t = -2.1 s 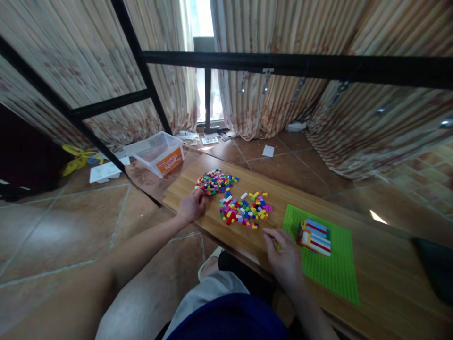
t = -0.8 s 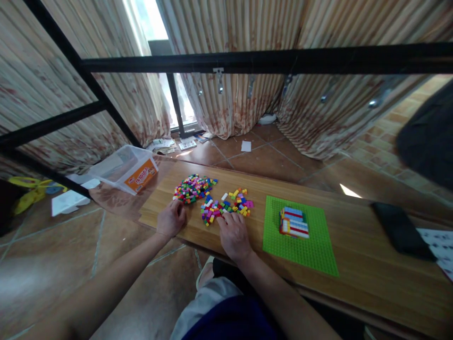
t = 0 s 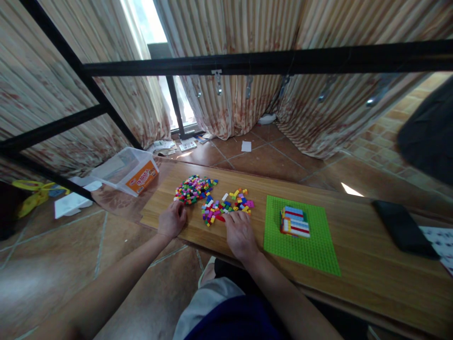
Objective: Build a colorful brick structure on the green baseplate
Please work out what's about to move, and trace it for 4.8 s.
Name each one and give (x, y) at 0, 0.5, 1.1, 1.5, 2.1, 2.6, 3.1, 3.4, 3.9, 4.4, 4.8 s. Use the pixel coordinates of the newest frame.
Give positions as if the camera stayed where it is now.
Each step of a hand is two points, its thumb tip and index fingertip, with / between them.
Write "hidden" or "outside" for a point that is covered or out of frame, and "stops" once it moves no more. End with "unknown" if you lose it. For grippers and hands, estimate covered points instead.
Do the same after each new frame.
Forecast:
long red brick: (220, 218) (285, 229) (306, 225) (291, 217) (293, 215) stops
short white brick: (226, 196) (226, 196) (226, 196) (226, 196) (226, 196) (226, 196) (226, 196) (226, 196) (238, 211) (254, 230) (271, 251)
left hand: (184, 209)/(184, 210) (184, 208)/(183, 209) (233, 223)/(233, 223) (279, 217)/(281, 216) (283, 214)/(283, 213) (282, 213)/(283, 206) (283, 213)/(285, 205) (284, 213)/(285, 206) (234, 198)/(236, 193) (226, 197)/(227, 193) (269, 252)/(270, 247)
right hand: (227, 222)/(222, 218) (288, 233)/(282, 228) (312, 230)/(306, 228) (300, 220)/(292, 219) (304, 216)/(299, 214) (299, 212)/(297, 208) (300, 213)/(297, 209) (299, 213)/(297, 209) (320, 227)/(317, 223) (334, 241)/(330, 237) (270, 261)/(269, 247)

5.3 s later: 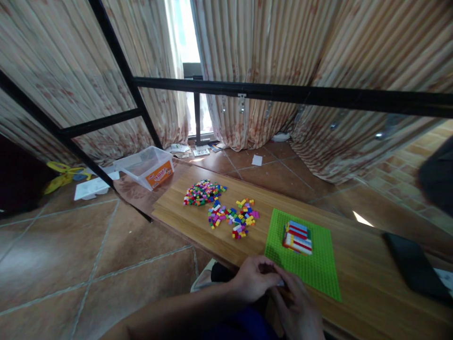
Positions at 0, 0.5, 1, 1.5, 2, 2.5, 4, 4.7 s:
short white brick: (282, 282) (286, 281) (286, 288) (308, 273) (314, 232) (308, 230) stops
left hand: (287, 281)/(283, 276) (289, 276)/(280, 268) (294, 284)/(285, 268) (288, 279)/(284, 272) (267, 266)/(266, 263) (265, 267)/(265, 266) (265, 268)/(269, 268) (262, 270)/(268, 269)
right hand: (270, 285)/(271, 269) (282, 282)/(276, 276) (283, 295)/(279, 276) (303, 280)/(305, 269) (309, 236)/(311, 230) (305, 235)/(303, 228) (306, 228)/(303, 228) (312, 225)/(308, 226)

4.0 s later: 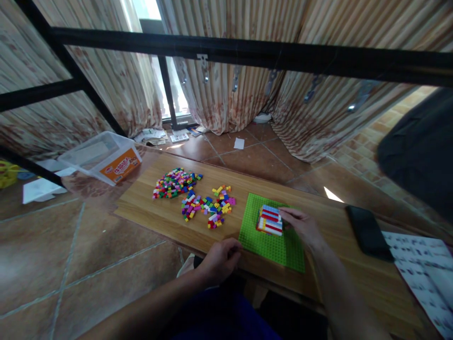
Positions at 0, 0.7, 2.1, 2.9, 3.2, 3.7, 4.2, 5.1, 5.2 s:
small yellow brick: hidden hidden (227, 209) (228, 207) (271, 215) (287, 214) (283, 214) (278, 211) (278, 211)
left hand: (240, 255)/(244, 255) (238, 257)/(243, 255) (204, 219)/(209, 217) stops
right hand: (279, 211)/(277, 210) (285, 208)/(281, 208) (227, 211)/(224, 207) (225, 211)/(226, 203) (265, 217)/(270, 210) (282, 218)/(283, 210) (288, 219)/(281, 209) (277, 213)/(276, 210) (276, 213)/(275, 210)

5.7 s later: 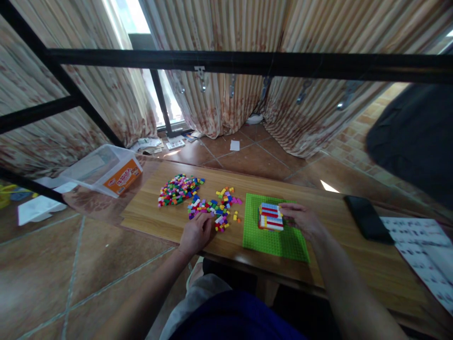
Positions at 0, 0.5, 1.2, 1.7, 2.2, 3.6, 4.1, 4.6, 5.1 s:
small magenta brick: hidden hidden hidden (227, 220) (237, 226) (230, 231) stops
small yellow brick: (235, 216) (235, 216) (235, 216) (235, 216) (235, 216) (235, 216) (234, 216) (230, 218) (279, 221)
right hand: (278, 209)/(278, 207) (281, 208)/(281, 206) (232, 222)/(226, 221) (227, 218)/(224, 219) (239, 223)/(240, 221) (241, 222)/(239, 222) (235, 217)/(236, 220) (232, 220)/(228, 221) (280, 223)/(277, 221)

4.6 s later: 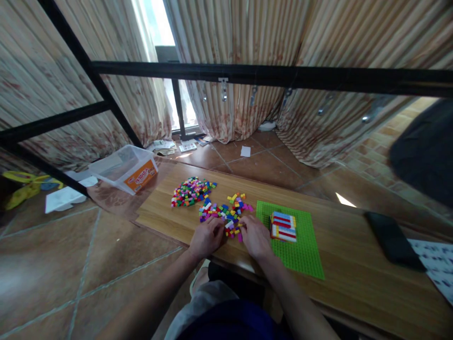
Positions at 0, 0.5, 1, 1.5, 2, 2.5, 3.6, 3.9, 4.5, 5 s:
small yellow brick: (241, 224) (293, 232) (295, 227) (295, 226) (294, 227) (295, 229) hidden hidden (290, 228) (289, 227)
right hand: (243, 226)/(239, 227) (294, 234)/(291, 232) (296, 229)/(292, 228) (298, 227)/(296, 225) (292, 221)/(290, 221) (290, 220)/(291, 222) (286, 218)/(284, 211) (285, 219)/(284, 211) (290, 219)/(284, 213) (287, 223)/(287, 216)

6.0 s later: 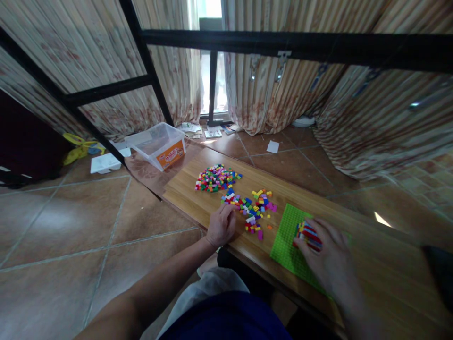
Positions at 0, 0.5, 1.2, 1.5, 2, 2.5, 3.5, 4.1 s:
long white brick: (251, 219) (249, 219) (250, 213) (251, 213) (258, 217) (323, 257) (320, 244) (321, 244)
left hand: (234, 213)/(240, 210) (229, 207)/(228, 196) (231, 219)/(238, 200) (231, 220)/(239, 202) (232, 219)/(240, 203) stops
right hand: (295, 236)/(302, 221) (247, 221)/(251, 215) (249, 218)/(252, 213) (253, 217)/(253, 216) (261, 222)/(259, 220) (328, 263)/(325, 260) (329, 249)/(324, 247) (344, 248)/(335, 247)

